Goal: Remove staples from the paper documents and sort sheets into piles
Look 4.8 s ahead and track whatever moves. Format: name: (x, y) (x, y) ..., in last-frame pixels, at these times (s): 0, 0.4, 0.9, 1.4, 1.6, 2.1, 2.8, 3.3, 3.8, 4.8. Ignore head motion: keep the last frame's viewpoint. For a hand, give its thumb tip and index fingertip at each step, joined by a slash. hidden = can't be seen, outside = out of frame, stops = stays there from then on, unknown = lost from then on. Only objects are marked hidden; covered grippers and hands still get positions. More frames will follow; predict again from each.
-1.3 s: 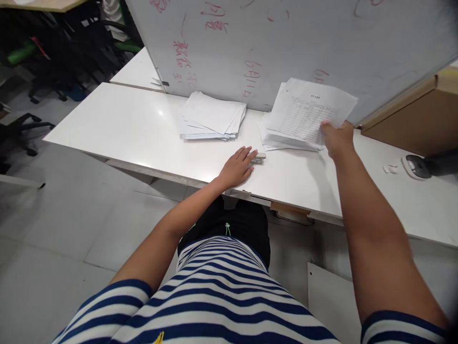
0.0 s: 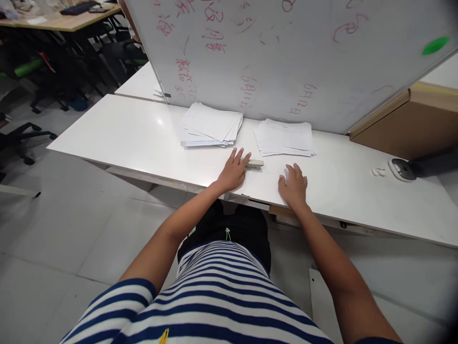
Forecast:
plain white sheets: (212, 122) (212, 122) (212, 122) (216, 120) (218, 121) (264, 178) (294, 200) (278, 197) (258, 197) (250, 192)
left hand: (244, 171)/(251, 155) (230, 139)/(226, 128) (227, 139)/(224, 134) (221, 135)/(221, 134) (219, 129)/(219, 131) (264, 213)/(261, 208) (223, 132)/(220, 133) (237, 155)/(238, 158) (264, 232)/(264, 228) (229, 196)/(229, 188)
right hand: (282, 177)/(286, 167) (283, 176)/(284, 167) (282, 176)/(284, 167) (282, 176)/(284, 167) (283, 175)/(284, 167) (268, 191)/(263, 188) (304, 214)/(303, 209) (290, 211)/(288, 207) (280, 204)/(263, 204) (270, 199)/(264, 193)

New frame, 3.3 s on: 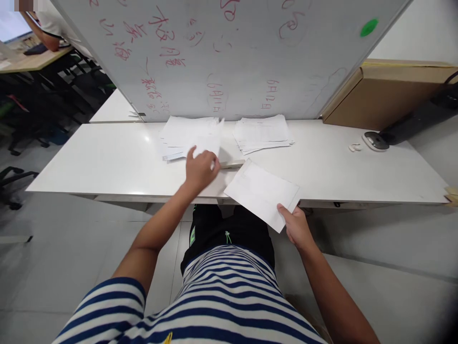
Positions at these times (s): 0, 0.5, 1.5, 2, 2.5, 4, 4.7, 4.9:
plain white sheets: (263, 193) (242, 198) (230, 195) (240, 175) (240, 180) (234, 199) (235, 213) (227, 199)
left hand: (215, 160)/(217, 163) (256, 230)/(256, 226) (213, 202)/(214, 194) (222, 177)/(225, 180) (213, 168)/(220, 167) (252, 224)/(247, 213) (207, 212)/(210, 208) (204, 204)/(206, 198)
right hand: (278, 204)/(277, 200) (266, 199)/(252, 202) (253, 197)/(248, 193) (248, 179)/(248, 174) (259, 187)/(256, 185) (253, 203)/(246, 204) (252, 214)/(248, 211) (247, 203)/(242, 195)

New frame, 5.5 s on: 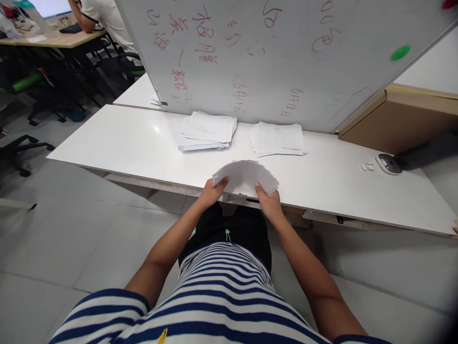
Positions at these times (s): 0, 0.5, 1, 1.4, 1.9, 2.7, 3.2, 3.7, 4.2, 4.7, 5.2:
plain white sheets: (245, 178) (281, 196) (274, 198) (274, 197) (276, 199) (276, 196) (276, 196) (275, 196) (292, 202) (286, 201) (287, 199)
left hand: (227, 177)/(228, 179) (249, 158)/(251, 155) (253, 155)/(252, 152) (253, 156)/(253, 154) stops
right hand: (255, 183)/(253, 181) (292, 208)/(292, 208) (286, 206)/(285, 205) (285, 204)/(286, 205) (286, 206)/(287, 207) (287, 202)/(288, 203) (288, 201)/(289, 202) (287, 202)/(288, 203) (303, 213)/(303, 211) (297, 210)/(298, 208) (298, 209)/(299, 208)

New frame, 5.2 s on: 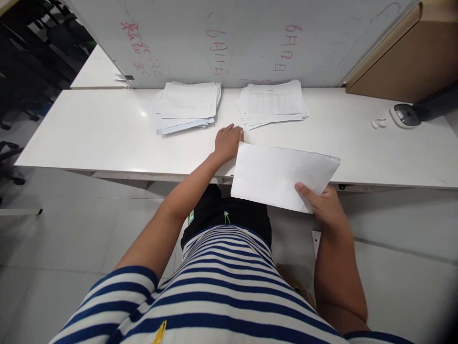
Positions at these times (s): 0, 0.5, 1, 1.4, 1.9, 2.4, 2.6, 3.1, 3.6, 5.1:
plain white sheets: (283, 176) (284, 174) (305, 117) (270, 98) (271, 102) stops
white sheets with rectangular border: hidden hidden hidden (188, 99) (188, 99) (188, 99) (188, 99) (190, 100) (194, 140) (233, 185)
beige stapler: (245, 141) (245, 142) (246, 142) (234, 140) stops
left hand: (242, 132)/(244, 132) (242, 131)/(244, 132) (241, 127)/(242, 135) (206, 129)/(211, 127) (199, 136)/(204, 132) (210, 120)/(207, 113) (204, 118)/(206, 121) (197, 114)/(195, 118) (196, 154)/(194, 158) (205, 184)/(205, 184)
right hand: (296, 186)/(297, 183) (295, 183)/(297, 181) (322, 123)/(322, 123) (285, 99)/(287, 96) (270, 130)/(286, 106) (272, 128)/(282, 110) (271, 128)/(281, 110) (272, 128)/(280, 112) (264, 140)/(263, 132) (259, 185)/(259, 185)

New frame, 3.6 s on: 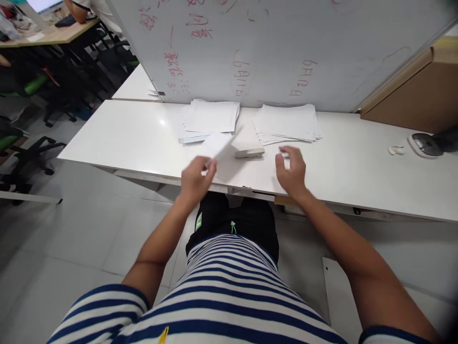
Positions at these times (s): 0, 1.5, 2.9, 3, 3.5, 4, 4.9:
white sheets with rectangular border: (215, 149) (245, 194) (247, 200) (247, 198) (271, 167) (254, 159) (251, 166)
left hand: (215, 162)/(212, 165) (218, 191)/(217, 191) (211, 190)/(221, 191) (222, 194)/(222, 190) (226, 172)/(224, 166) (230, 161)/(231, 152) (234, 163)/(235, 160)
right hand: (278, 155)/(278, 147) (270, 197)/(270, 198) (270, 201)/(267, 201) (271, 199)/(268, 199) (276, 182)/(283, 170) (271, 162)/(272, 156) (266, 168)/(266, 164)

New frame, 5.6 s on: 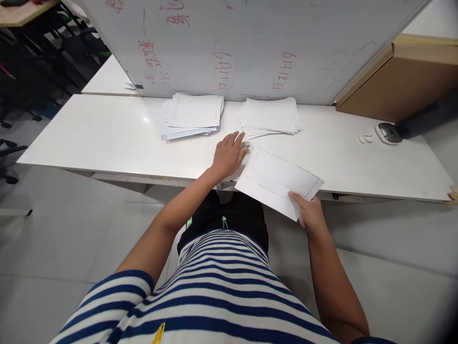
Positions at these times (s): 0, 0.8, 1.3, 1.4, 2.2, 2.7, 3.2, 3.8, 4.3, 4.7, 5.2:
white sheets with rectangular border: (278, 183) (268, 183) (267, 182) (267, 182) (267, 182) (268, 182) (268, 182) (294, 177) (275, 175) (271, 175) (270, 173)
beige stapler: (243, 146) hidden hidden hidden hidden hidden hidden (240, 149) (227, 150) stops
left hand: (249, 149)/(247, 137) (259, 137)/(256, 132) (257, 137)/(254, 129) (257, 137)/(254, 129) (256, 138)/(254, 131) (257, 138)/(254, 131) (255, 141)/(256, 133) (240, 136)/(238, 132) (230, 153)/(231, 149) stops
right hand: (289, 191)/(292, 189) (280, 189)/(281, 187) (278, 189)/(280, 187) (278, 188)/(280, 186) (278, 187)/(280, 185) (278, 187)/(281, 185) (278, 187)/(281, 186) (308, 186)/(312, 182) (287, 180)/(292, 178) (284, 182)/(287, 179) (280, 179)/(285, 175)

